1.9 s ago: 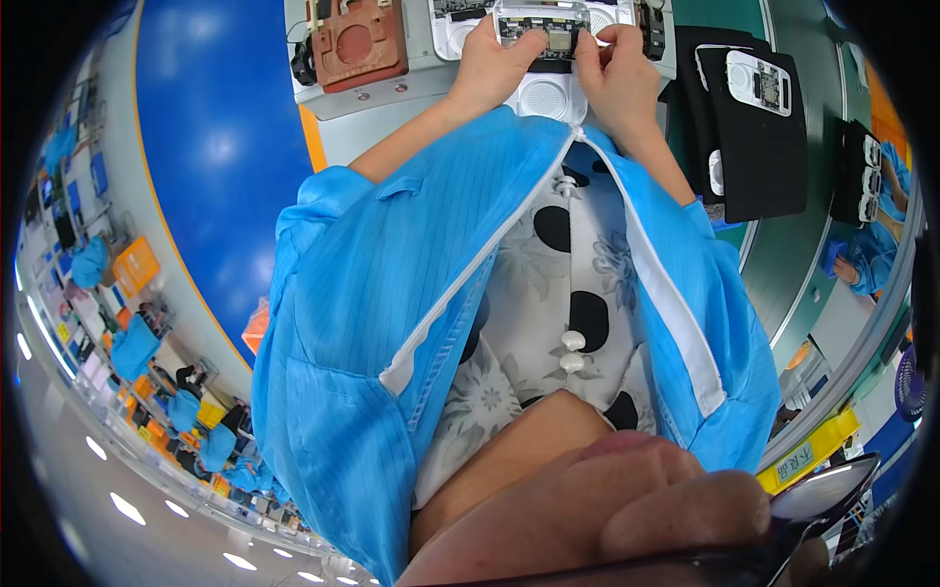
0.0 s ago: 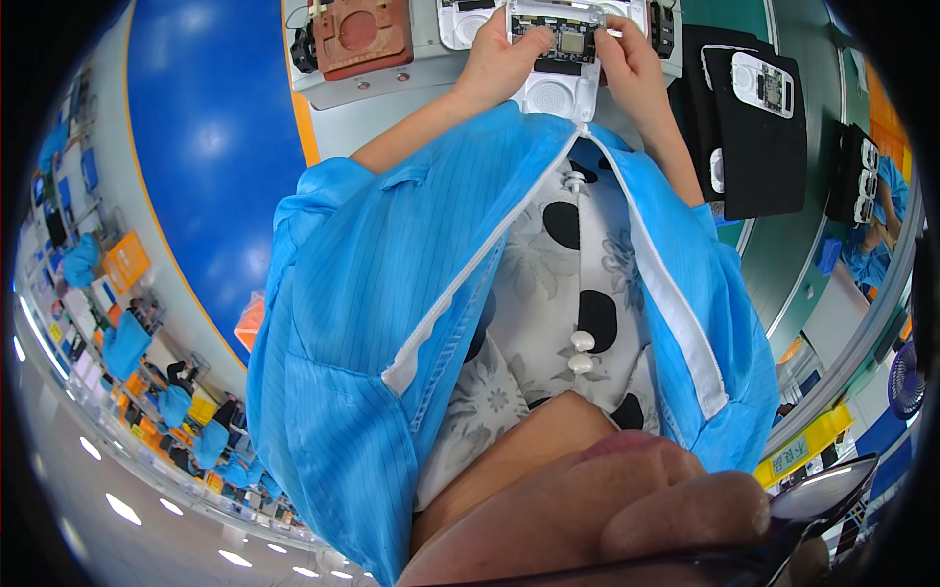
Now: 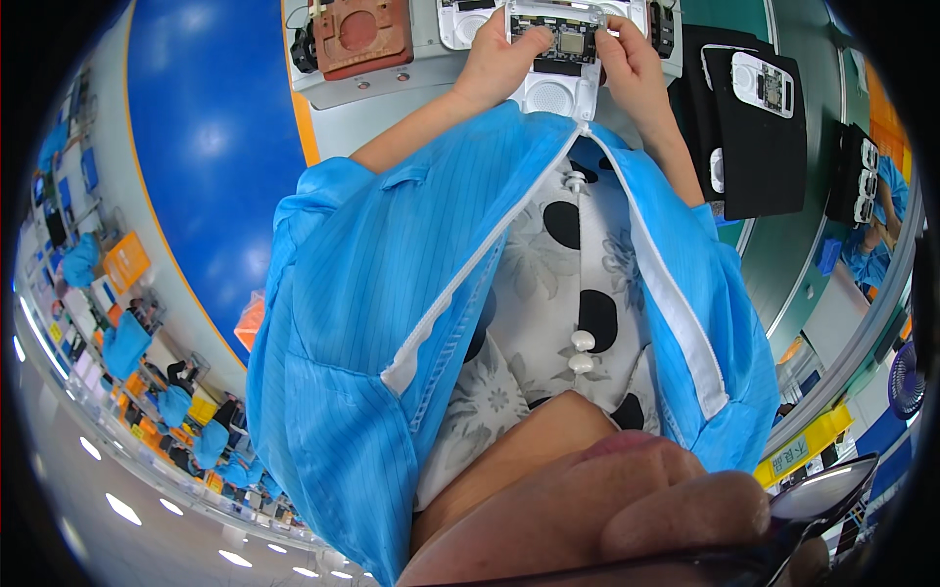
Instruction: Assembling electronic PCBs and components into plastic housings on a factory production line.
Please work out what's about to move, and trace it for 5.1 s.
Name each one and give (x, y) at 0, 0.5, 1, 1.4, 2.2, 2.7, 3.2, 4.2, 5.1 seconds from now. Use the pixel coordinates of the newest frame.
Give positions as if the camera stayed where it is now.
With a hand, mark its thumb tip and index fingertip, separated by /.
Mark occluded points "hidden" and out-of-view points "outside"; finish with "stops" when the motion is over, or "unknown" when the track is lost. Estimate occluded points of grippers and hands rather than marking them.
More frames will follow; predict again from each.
white plastic housing with circuit board: (555, 59) (522, 41) (354, 11) (341, 4) outside stops
white plastic housing with circuit board: (623, 10) (623, 10) (623, 10) (623, 10) outside (750, 156) (795, 206) stops
white plastic housing with circuit board: (762, 84) (762, 84) (762, 84) (762, 84) (762, 84) (762, 84) (735, 68) (709, 112) outside
left hand: (543, 34)/(547, 13) (517, 21)/(513, 2) (435, 46)/outside (414, 25)/outside (440, 20)/outside (741, 134)/(738, 110) (727, 113)/(728, 93) (720, 89)/(718, 82) (659, 49)/outside
right hand: (601, 35)/(596, 33) outside outside outside outside (770, 145)/(770, 138) (781, 100)/(785, 102) (748, 114)/(744, 87) outside

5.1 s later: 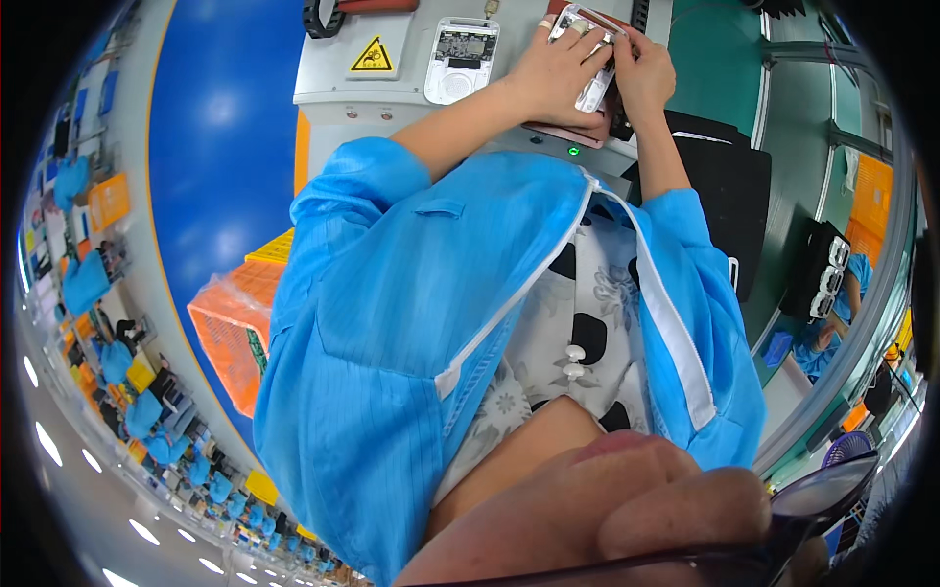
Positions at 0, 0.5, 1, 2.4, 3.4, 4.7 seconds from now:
white plastic housing with circuit board: (461, 60) (461, 60) (453, 67) (713, 227) (706, 377) hidden
white plastic housing with circuit board: (731, 274) (731, 274) (731, 274) (705, 296) (686, 417) hidden
white plastic housing with circuit board: (582, 56) (585, 70) (556, 50) stops
white plastic housing with circuit board: hidden hidden hidden hidden (675, 128) (548, 133)
black foam tray: (723, 213) (723, 213) (723, 213) (693, 222) (699, 381) hidden
left hand: (600, 115)/(610, 48) (614, 124)/(603, 55) (487, 139)/(484, 129) (694, 144)/(697, 113) (666, 109)/(664, 94) (500, 113)/(506, 106)
right hand: (619, 38)/(626, 31) (611, 28)/(623, 17) (475, 41)/(479, 32) (698, 298)/(692, 296) (689, 372)/(687, 375) (592, 108)/(588, 87)

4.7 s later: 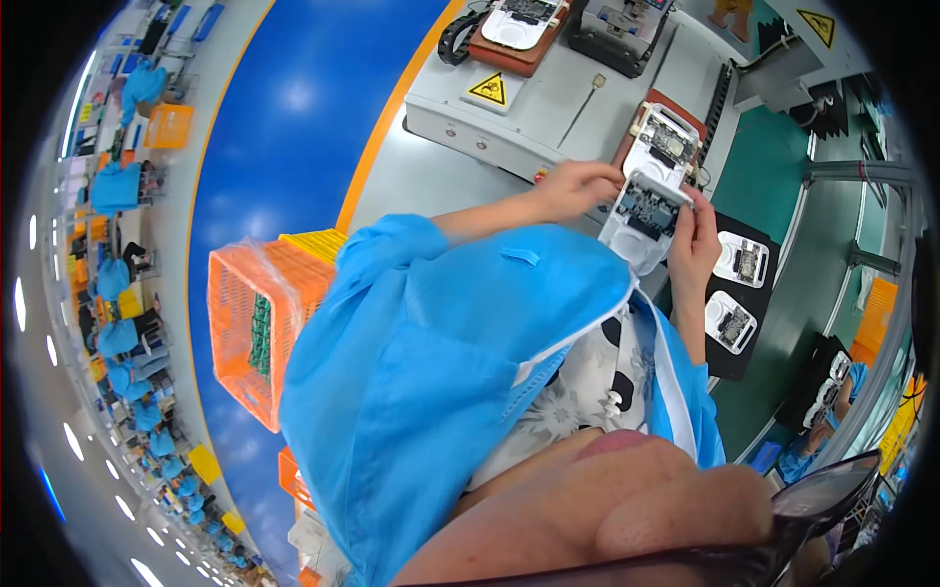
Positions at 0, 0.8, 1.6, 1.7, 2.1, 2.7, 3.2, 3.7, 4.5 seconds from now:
white plastic housing with circuit board: (643, 222) (576, 138) (581, 144) (582, 145) (579, 130) (586, 171) (574, 194) (541, 140) (550, 126)
left hand: (607, 191)/(613, 187) (497, 48)/(497, 36) (528, 47)/(529, 23) (505, 78)/(508, 66) (467, 184)/(472, 159) (481, 183)/(488, 154) (480, 180)/(485, 148) (474, 151)/(485, 144) (548, 102)/(553, 111)
right hand: (685, 211)/(686, 192) (605, 110)/(603, 99) (609, 114)/(613, 111) (609, 114)/(613, 111) (609, 100)/(613, 98) (619, 140)/(621, 134) (607, 164)/(607, 156) (577, 116)/(581, 110) (577, 97)/(584, 94)

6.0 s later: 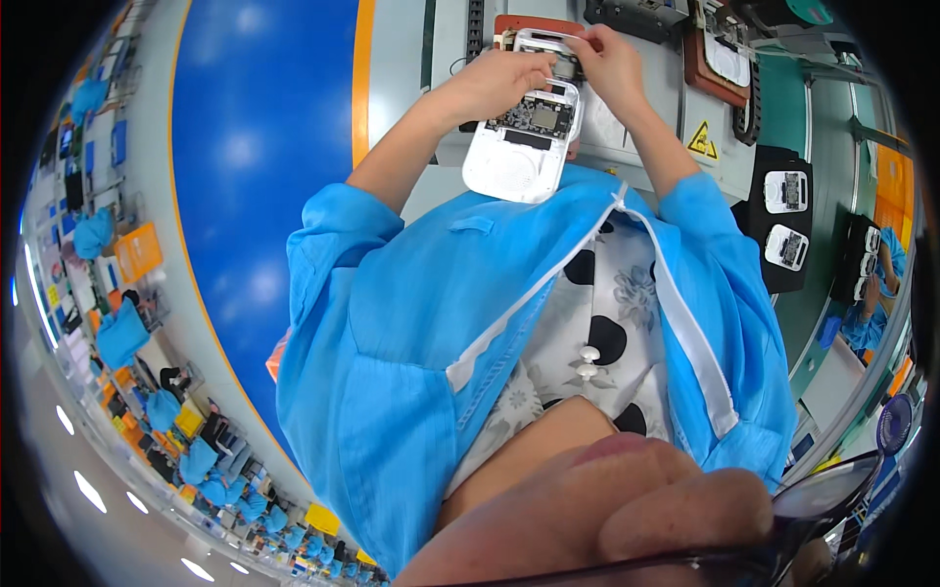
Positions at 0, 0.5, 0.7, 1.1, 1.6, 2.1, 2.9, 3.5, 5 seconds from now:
white plastic housing with circuit board: (523, 138) (524, 149) (535, 145) (547, 144) (831, 284) (802, 328) (811, 364) stops
white plastic housing with circuit board: (786, 247) (786, 247) (786, 247) (786, 247) (786, 247) (786, 247) (786, 246) (764, 241) (725, 209)
left hand: (542, 78)/(545, 78) (537, 95)/(539, 85) (537, 87)/(541, 74) (537, 76)/(535, 73) (771, 200)/(792, 170) (761, 241)/(769, 236) (782, 250)/(786, 243) (790, 229)/(784, 230) (745, 187)/(739, 194)
right hand: (571, 42)/(580, 37) (557, 41)/(565, 35) (561, 47)/(565, 34) (565, 68)/(577, 47) (811, 278)/(803, 271) (794, 329)/(792, 326) (808, 270)/(804, 268) (805, 255)/(803, 244) (767, 224)/(758, 214)

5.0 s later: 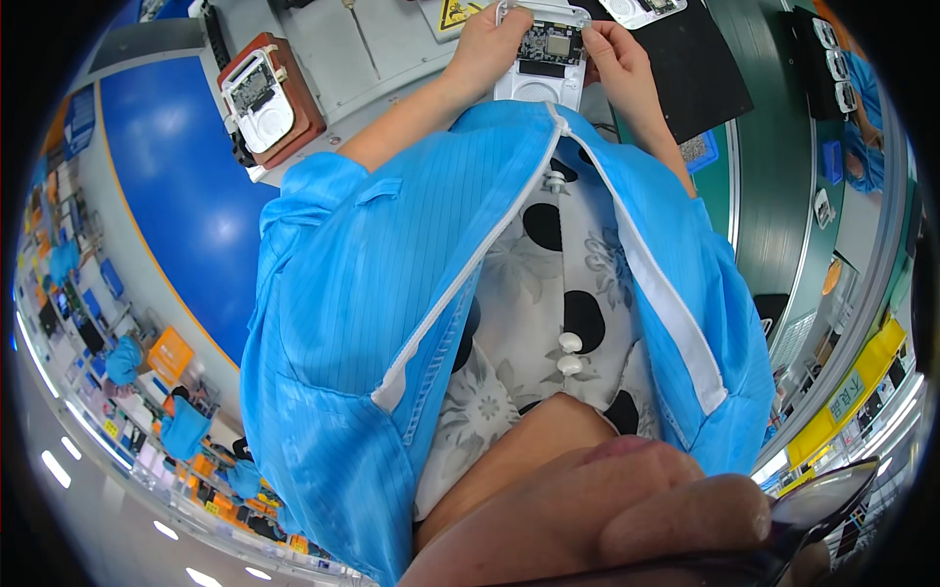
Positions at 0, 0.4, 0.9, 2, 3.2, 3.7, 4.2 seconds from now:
white plastic housing with circuit board: (543, 56) (551, 57) (557, 65) (577, 30) (451, 35) (460, 27) (623, 169)
left hand: (520, 15)/(533, 28) (531, 18)/(544, 26) (531, 21)/(548, 32) outside outside outside (654, 114)/(649, 115)
right hand: (587, 34)/(579, 33) (594, 40)/(578, 38) (600, 47)/(583, 47) outside outside (728, 57)/(736, 48) unknown

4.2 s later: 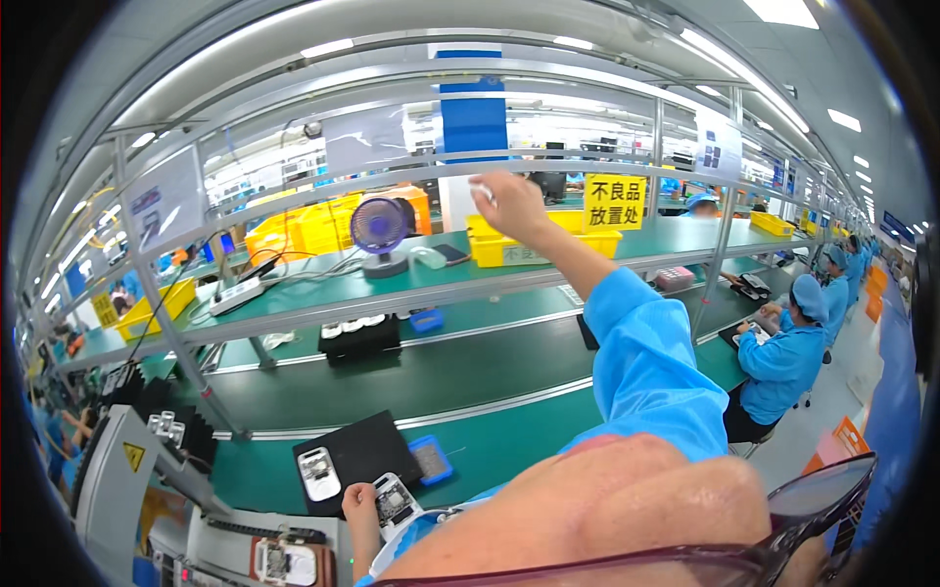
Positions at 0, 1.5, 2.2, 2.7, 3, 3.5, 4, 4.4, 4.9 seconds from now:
white plastic housing with circuit board: (319, 473) (319, 473) (319, 473) (319, 473) (319, 473) (319, 480) (322, 501) (309, 562) outside
white plastic housing with circuit board: (395, 508) (435, 477) (379, 522) (386, 508) (372, 440) (374, 448) stops
left hand: (371, 486)/(374, 489) (424, 464)/(412, 461) (363, 515)/(351, 508) (378, 502)/(369, 500) (366, 508)/(362, 512) (331, 508)/(322, 511) (308, 498)/(311, 499) (295, 560)/(294, 552) outside/(299, 585)
right hand: (480, 194)/(478, 185) (424, 199)/(411, 178) (390, 509)/(385, 512) (384, 489)/(382, 484) (366, 427)/(368, 412) (316, 459)/(318, 460) (318, 484)/(312, 485) (302, 539)/(289, 539) (297, 567)/(288, 569)

